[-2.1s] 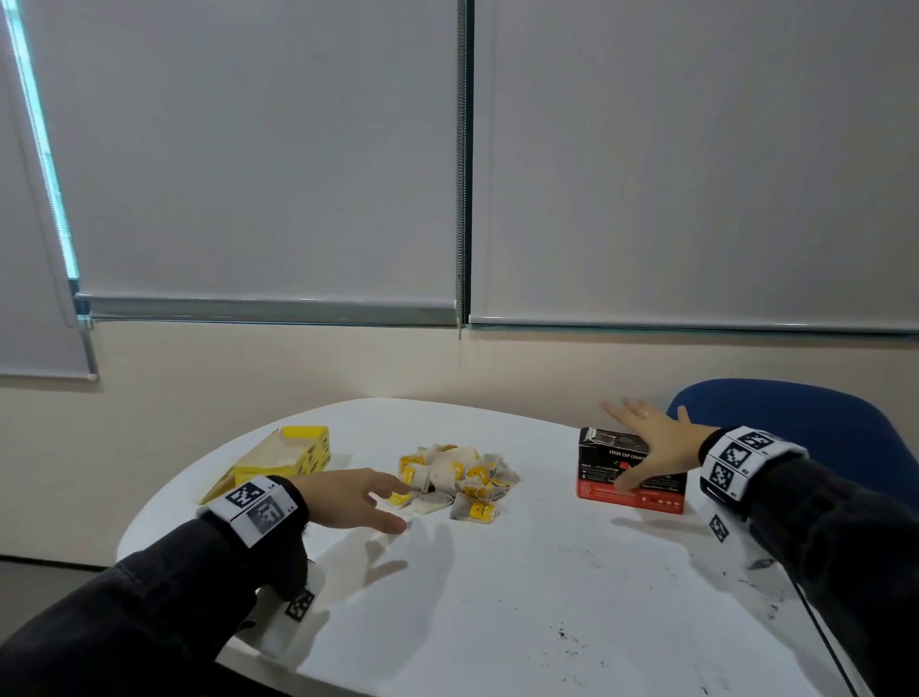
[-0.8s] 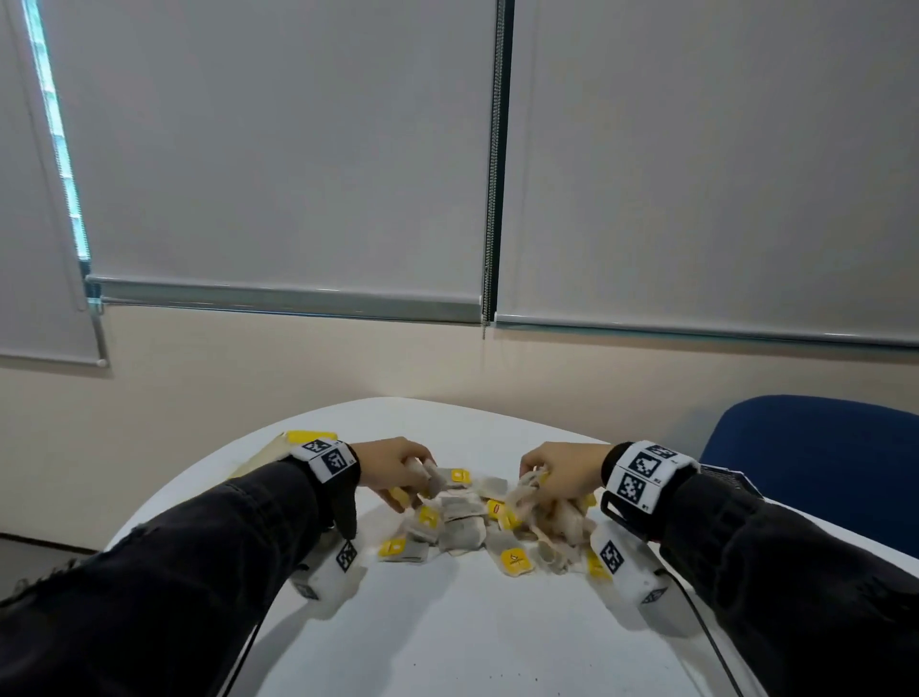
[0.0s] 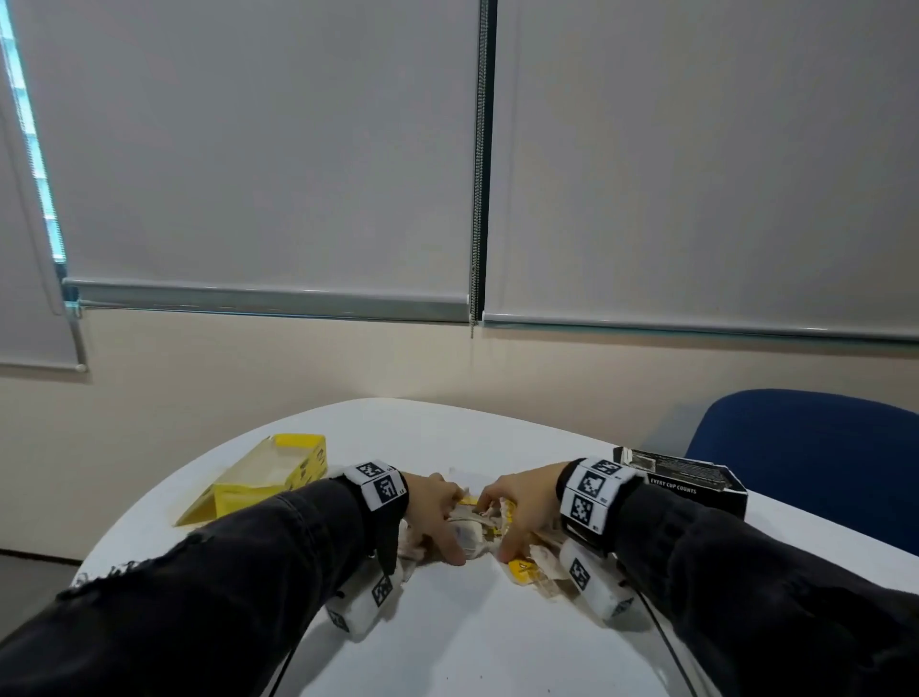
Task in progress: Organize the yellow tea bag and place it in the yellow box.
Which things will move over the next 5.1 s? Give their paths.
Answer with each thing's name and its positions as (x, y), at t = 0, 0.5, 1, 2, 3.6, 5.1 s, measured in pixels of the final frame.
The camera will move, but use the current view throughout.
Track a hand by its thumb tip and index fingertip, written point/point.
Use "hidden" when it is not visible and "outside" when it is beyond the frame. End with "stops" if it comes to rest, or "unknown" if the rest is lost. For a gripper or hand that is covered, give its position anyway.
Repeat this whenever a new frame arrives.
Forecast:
yellow cardboard box: (267, 477) (267, 477) (267, 477) (267, 477) (298, 492) (503, 569)
pile of yellow-tagged tea bags: (481, 537) (594, 616) (664, 667) (714, 679) (683, 669) (672, 649)
left hand: (465, 557)/(460, 496) (542, 639)/(537, 589) (498, 639)/(498, 518) (500, 612)/(489, 528) (292, 487)/(287, 490) (609, 660)/(550, 645)
right hand: (495, 560)/(477, 511) (597, 649)/(572, 585) (707, 696)/(617, 560) (714, 645)/(662, 547) (656, 685)/(652, 657) (695, 561)/(697, 553)

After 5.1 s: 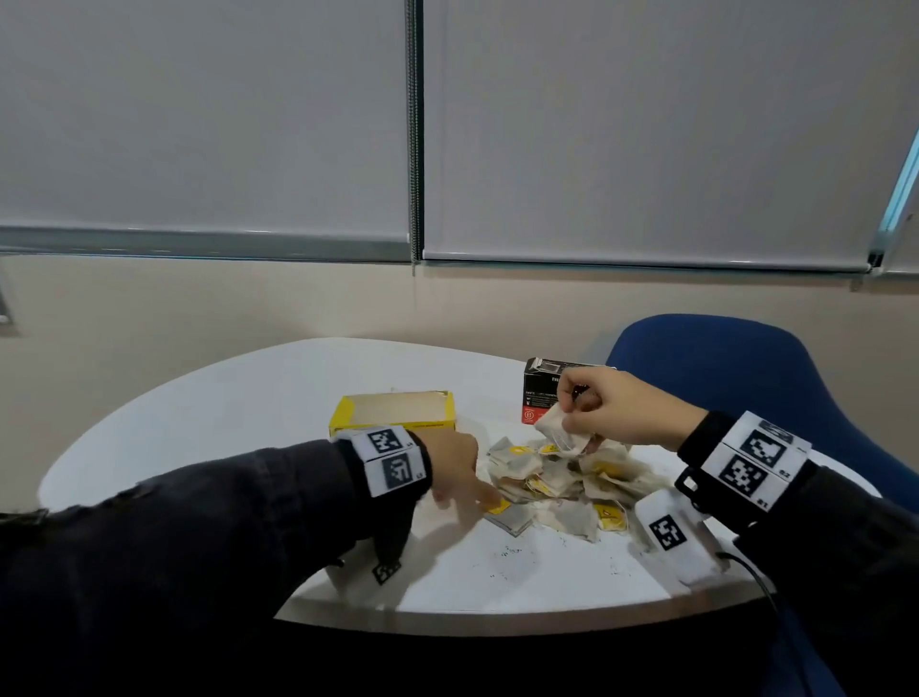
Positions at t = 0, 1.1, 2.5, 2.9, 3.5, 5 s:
thick stack of yellow-tagged tea bags: (561, 427) (500, 361) (477, 367) (475, 351) (499, 362) (481, 355)
left hand: (502, 497)/(462, 497) (496, 338)/(491, 331) (465, 348)/(467, 353) (457, 332)/(466, 333) (484, 346)/(489, 345) (470, 335)/(480, 336)
right hand: (567, 422)/(568, 416) (508, 342)/(506, 346) (532, 490)/(523, 478) (520, 415)/(501, 419) (519, 346)/(513, 328) (555, 464)/(547, 448)

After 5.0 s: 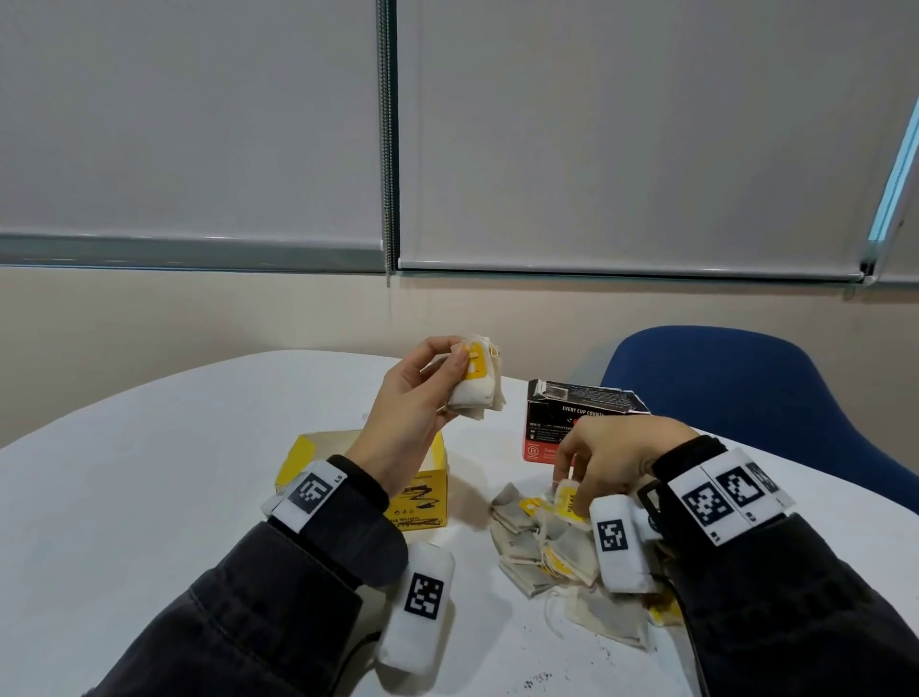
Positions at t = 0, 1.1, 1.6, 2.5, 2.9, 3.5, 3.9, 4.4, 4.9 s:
thick stack of yellow-tagged tea bags: (477, 375) (478, 382) (486, 387) (507, 414) (496, 411) (477, 400) (484, 419) (485, 427) (482, 431)
left hand: (462, 349)/(475, 350) (463, 357)/(475, 361) (471, 363)/(481, 368) (500, 388)/(504, 391) (492, 383)/(489, 388) (437, 341)/(511, 375) (435, 353)/(503, 392) (432, 353)/(502, 405) (440, 356)/(479, 420)
right hand: (572, 511)/(559, 491) (526, 479)/(523, 500) (548, 468)/(538, 467) (524, 370)/(528, 362) (516, 368)/(503, 370) (487, 393)/(493, 380) (469, 440)/(461, 408) (463, 452)/(460, 425) (464, 454)/(466, 429)

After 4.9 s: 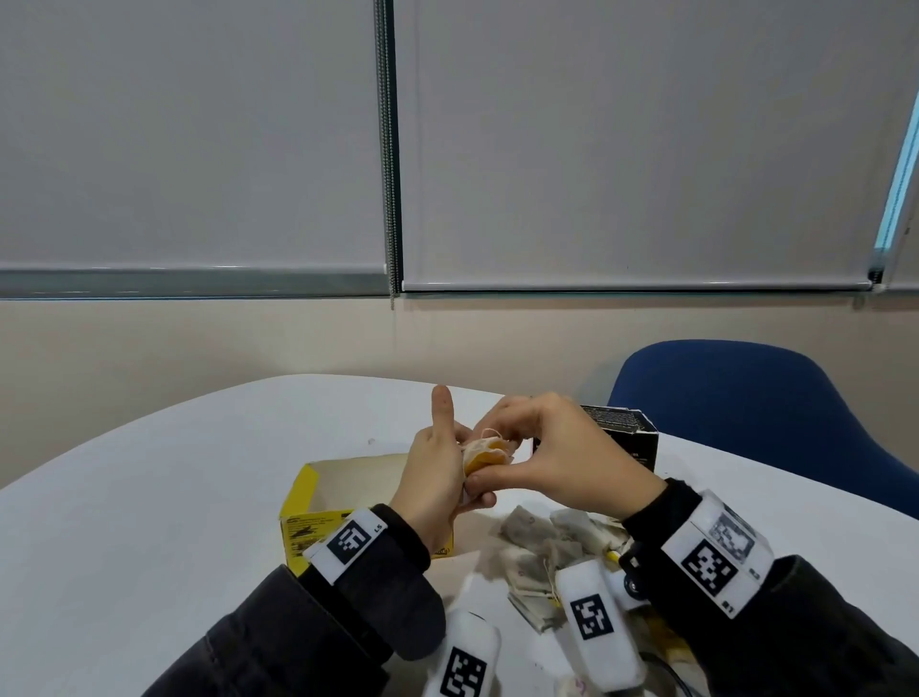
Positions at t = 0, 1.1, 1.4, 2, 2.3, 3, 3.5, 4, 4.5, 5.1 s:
yellow cardboard box: (353, 500) (363, 526) (365, 610) (360, 643) (375, 646) (369, 653) (368, 652) (348, 640) (283, 525) (283, 525)
thick stack of yellow-tagged tea bags: (485, 458) (481, 446) (427, 459) (347, 561) (354, 564) (346, 575) (354, 565) (337, 557) (277, 518) (279, 512)
left hand: (442, 383)/(483, 447) (310, 510)/(314, 460) (294, 498)/(330, 484) (302, 531)/(324, 496) (317, 533)/(335, 499) (310, 537)/(372, 546) (351, 544)/(352, 541) (305, 536)/(327, 530) (260, 503)/(269, 501) (426, 364)/(427, 358)
right hand: (467, 482)/(469, 456) (486, 447)/(487, 437) (425, 465)/(428, 444) (348, 558)/(337, 536) (357, 571)/(336, 542) (381, 582)/(414, 499) (400, 524)/(423, 492) (417, 520)/(389, 519) (580, 639)/(565, 556) (512, 395)/(512, 405)

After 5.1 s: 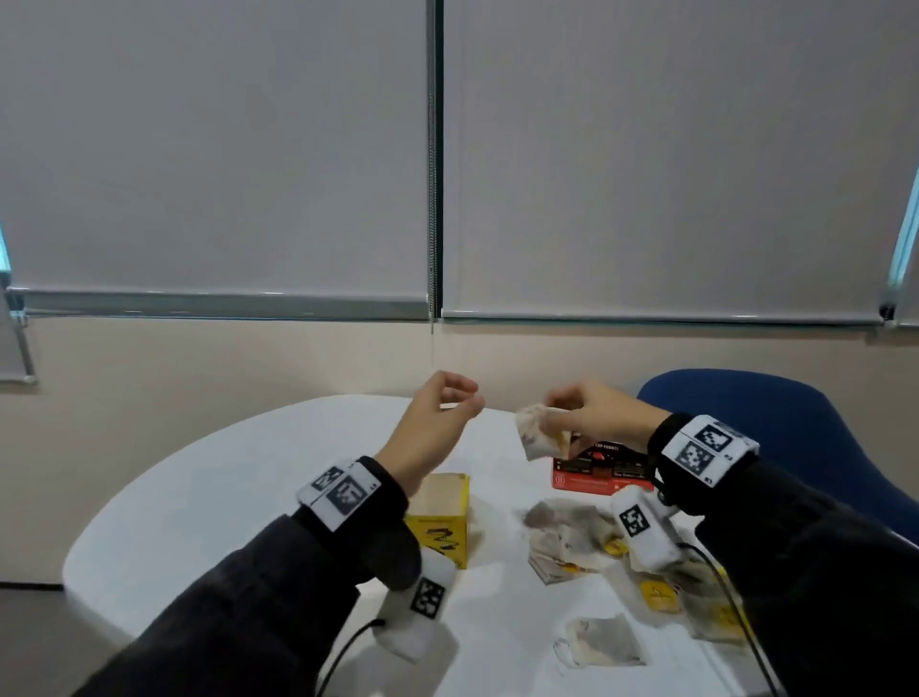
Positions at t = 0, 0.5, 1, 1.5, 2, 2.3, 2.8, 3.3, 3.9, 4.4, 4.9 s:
pair of yellow-tagged tea bags: (541, 433) (539, 411) (528, 412) (528, 429) (543, 437) (530, 420) (491, 437) (427, 469) hidden hidden (396, 494)
left hand: (480, 394)/(479, 390) (525, 389)/(516, 400) (514, 403)/(522, 407) (522, 408)/(528, 410) (531, 409)/(549, 419) (521, 410)/(532, 416) (486, 412)/(484, 423) (427, 447)/(418, 441) (401, 484)/(386, 455) (396, 476)/(377, 454) (400, 440)/(387, 437)
right hand: (541, 418)/(541, 426) (526, 404)/(516, 410) (544, 404)/(539, 396) (539, 413)/(538, 413) (541, 412)/(541, 414) (521, 428)/(516, 410) (497, 435)/(488, 439) (429, 452)/(440, 445) (430, 487)/(423, 502) (415, 497)/(413, 501) (492, 445)/(479, 441)

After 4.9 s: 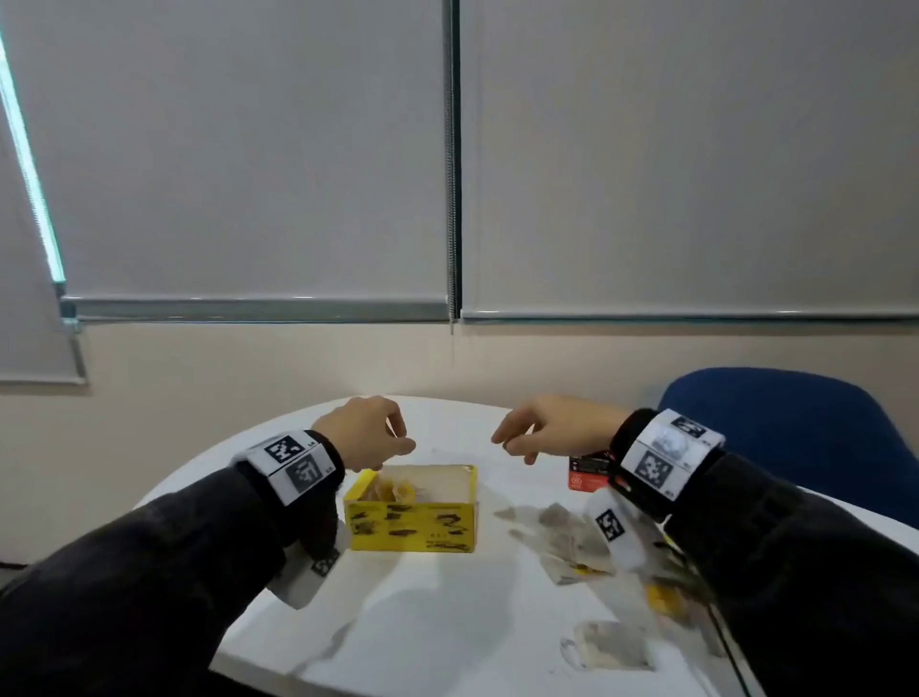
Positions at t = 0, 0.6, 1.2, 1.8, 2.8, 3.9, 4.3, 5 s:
pile of yellow-tagged tea bags: (600, 556) (669, 570) (605, 527) stops
yellow-tagged tea bag: hidden hidden (568, 490) (551, 423) (536, 434) (562, 461) (539, 432) (560, 443)
yellow-tagged tea bag: hidden (665, 515) (665, 470) (590, 423) (578, 430) (566, 460) (541, 432) (562, 442)
yellow-tagged tea bag: hidden hidden hidden hidden (546, 495) (546, 495) (544, 493) (572, 420)
left hand: (414, 443)/(402, 440) (602, 597)/(592, 541) (561, 468)/(569, 474) (536, 428)/(543, 416) (545, 424)/(549, 422) (565, 446)/(557, 449) (533, 414)/(538, 413) (558, 428)/(553, 412)
right hand: (505, 448)/(492, 444) (693, 596)/(655, 530) (680, 471)/(650, 452) (600, 426)/(579, 418) (591, 418)/(592, 425) (579, 439)/(570, 436) (566, 499)/(551, 511) (574, 428)/(573, 425)

